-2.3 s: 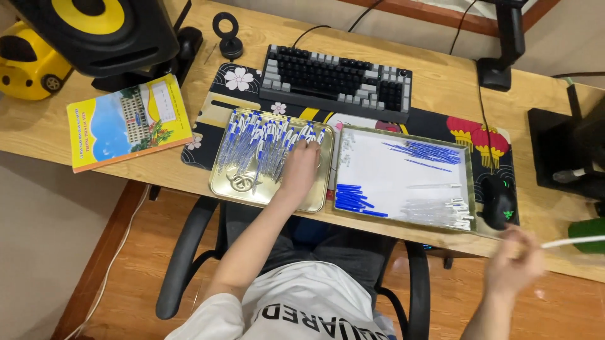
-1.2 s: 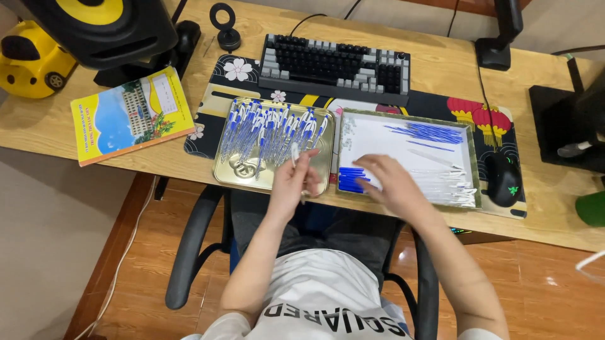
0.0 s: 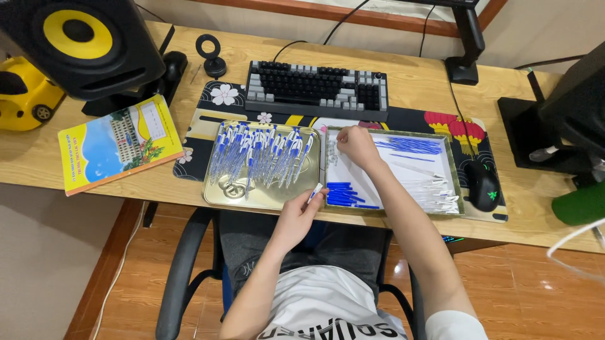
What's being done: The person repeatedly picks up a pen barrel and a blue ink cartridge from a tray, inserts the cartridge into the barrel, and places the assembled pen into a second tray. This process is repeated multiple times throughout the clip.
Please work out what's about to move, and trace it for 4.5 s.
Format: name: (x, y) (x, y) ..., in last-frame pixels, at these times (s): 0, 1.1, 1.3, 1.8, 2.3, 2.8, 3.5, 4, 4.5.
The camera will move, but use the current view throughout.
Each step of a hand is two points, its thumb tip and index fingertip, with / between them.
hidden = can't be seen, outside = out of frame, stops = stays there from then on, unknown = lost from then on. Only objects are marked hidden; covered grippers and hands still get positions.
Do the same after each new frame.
clear pen barrel with white clip: (313, 195) (319, 204) (323, 206) (327, 208) (315, 206) (302, 193) (300, 186) (317, 200) (324, 196)
blue ink cartridge: hidden hidden hidden hidden hidden (366, 156) (264, 302) hidden hidden
left hand: (319, 195)/(326, 191) (331, 206)/(332, 197) (334, 209)/(335, 197) (341, 211)/(342, 200) (329, 208)/(328, 196) (314, 194)/(308, 184) (311, 182)/(304, 175) (329, 198)/(326, 188) (335, 196)/(330, 186)
right hand: (340, 145)/(338, 140) (337, 199)/(334, 191) (375, 169)/(372, 163) (403, 157)/(405, 154) (408, 153)/(409, 151) (370, 164)/(364, 156) (317, 182)/(315, 181) (246, 335)/(237, 337) (247, 335)/(242, 331)

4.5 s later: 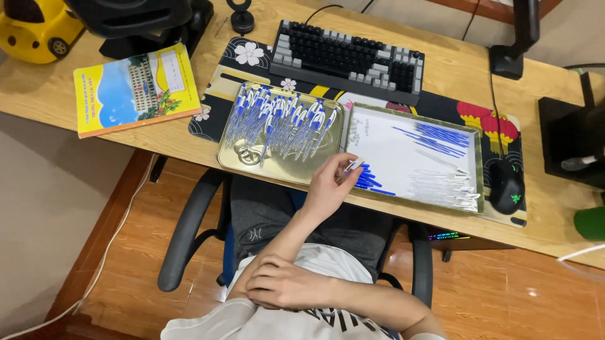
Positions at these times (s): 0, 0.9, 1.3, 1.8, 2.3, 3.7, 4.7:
clear pen barrel with white clip: (348, 170) (363, 190) (336, 178) (324, 171) (332, 177) (339, 172) (334, 175)
left hand: (359, 172)/(356, 161) (377, 196)/(388, 187) (346, 181)/(356, 168) (334, 175)/(341, 161) (342, 181)/(350, 167) (360, 173)/(366, 162) (333, 181)/(339, 156)
right hand: (254, 297)/(249, 292) (454, 202)/(463, 201) (375, 164)/(372, 160) (356, 163)/(355, 159) (362, 172)/(358, 163) (366, 167)/(372, 164) (498, 179)/(520, 167)

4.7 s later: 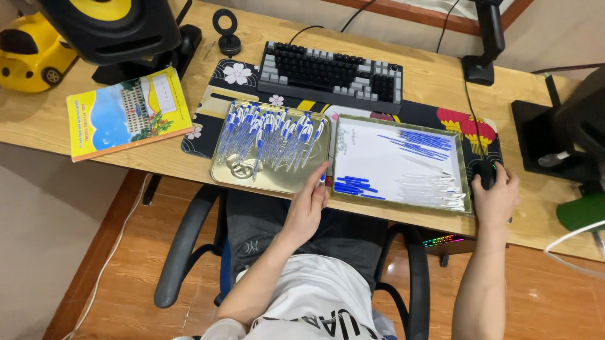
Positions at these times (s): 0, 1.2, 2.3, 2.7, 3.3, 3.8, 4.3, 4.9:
clear pen barrel with white clip: (321, 181) (300, 185) (317, 133) hidden hidden hidden hidden hidden
clear pen barrel with white clip: (427, 166) (427, 166) (427, 166) (427, 166) (427, 166) (407, 156) (358, 151) (330, 151)
left hand: (321, 187)/(325, 163) (302, 183)/(309, 174) (327, 132)/(320, 116) (336, 129)/(325, 135) (345, 160)/(345, 156) (352, 166)/(351, 165) (353, 160)/(354, 173) (328, 163)/(339, 167)
right hand: (478, 178)/(497, 165) (474, 180)/(495, 166) (473, 180)/(494, 166) (472, 179)/(490, 165) (457, 168)/(451, 167) (412, 161)/(411, 156) (364, 171)/(366, 163) (344, 138)/(343, 133)

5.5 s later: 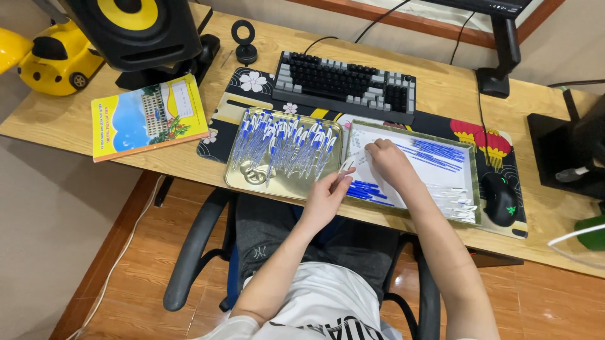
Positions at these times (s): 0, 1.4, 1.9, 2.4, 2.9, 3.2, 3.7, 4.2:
clear pen barrel with white clip: (341, 174) (347, 184) (347, 168) (347, 163) (350, 166) (348, 170) (356, 184) (349, 182)
blue ink cartridge: hidden hidden hidden hidden (422, 146) (399, 166) (405, 167) (388, 167)
left hand: (351, 177)/(353, 175) (357, 186)/(353, 179) (355, 172)/(353, 165) (352, 163)/(352, 156) (354, 171)/(356, 153) (356, 174)/(364, 162) (368, 186)/(376, 177) (363, 181)/(367, 172)
right hand: (375, 155)/(370, 149) (368, 177)/(370, 167) (421, 176)/(418, 170) (429, 169)/(431, 167) (426, 156)/(425, 146) (400, 159)/(400, 151) (393, 172)/(391, 167) (372, 176)/(372, 172)

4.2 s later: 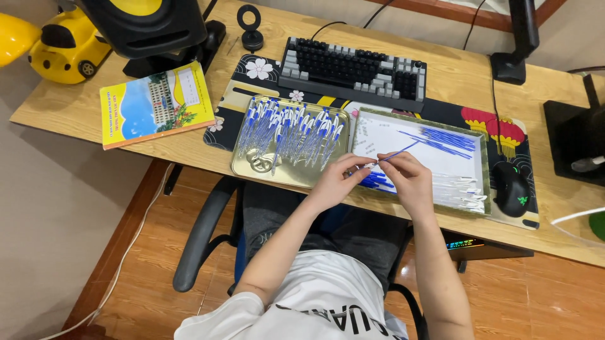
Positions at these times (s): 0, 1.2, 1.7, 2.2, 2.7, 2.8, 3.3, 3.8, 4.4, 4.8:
clear pen barrel with white clip: (355, 170) (359, 171) (357, 171) (364, 170) (361, 169) (362, 169) (363, 170) (361, 163) (354, 152) (350, 152)
short blue pen plunger: hidden (381, 168) (390, 155) (394, 155) (390, 161) (390, 161) (392, 169) (384, 159) (375, 149) (368, 148)
left hand: (370, 169)/(374, 159) (370, 172)/(376, 164) (373, 173)/(378, 162) (375, 172)/(380, 160) (372, 171)/(376, 162) (371, 171)/(376, 161) (374, 171)/(378, 165) (370, 166)/(376, 154) (362, 156)/(364, 145) (364, 155)/(358, 140)
right hand: (379, 164)/(379, 160) (380, 172)/(382, 165) (391, 160)/(387, 153) (384, 160)/(387, 154) (376, 168)/(380, 159) (381, 168)/(388, 147) (413, 167)/(414, 120) (406, 153)/(407, 126) (383, 162)/(379, 141) (380, 164)/(377, 143)

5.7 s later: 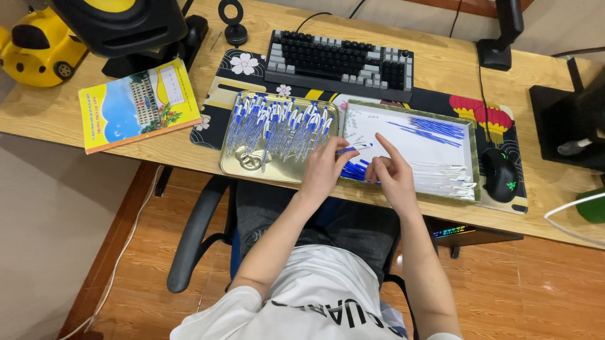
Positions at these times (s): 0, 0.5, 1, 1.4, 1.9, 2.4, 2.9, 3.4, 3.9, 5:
clear pen barrel with white clip: (344, 150) (346, 149) (346, 150) (348, 153) (289, 131) (281, 126) hidden hidden hidden hidden
clear pen barrel with white clip: hidden hidden hidden hidden hidden hidden hidden (424, 159) (351, 163) (328, 156)
left hand: (359, 155)/(347, 147) (359, 153)/(348, 142) (361, 154)/(351, 137) (364, 158)/(353, 149) (310, 130)/(302, 132) (294, 121)/(287, 122) (313, 132)/(311, 133) (328, 145)/(329, 147) (357, 150)/(360, 148) (331, 162)/(331, 156)
right hand: (376, 160)/(375, 135) (381, 159)/(374, 142) (380, 161)/(372, 144) (386, 159)/(381, 140) (404, 153)/(400, 137) (420, 140)/(413, 133) (427, 141)/(430, 142) (430, 164)/(427, 160) (368, 175)/(360, 165) (492, 161)/(510, 156)

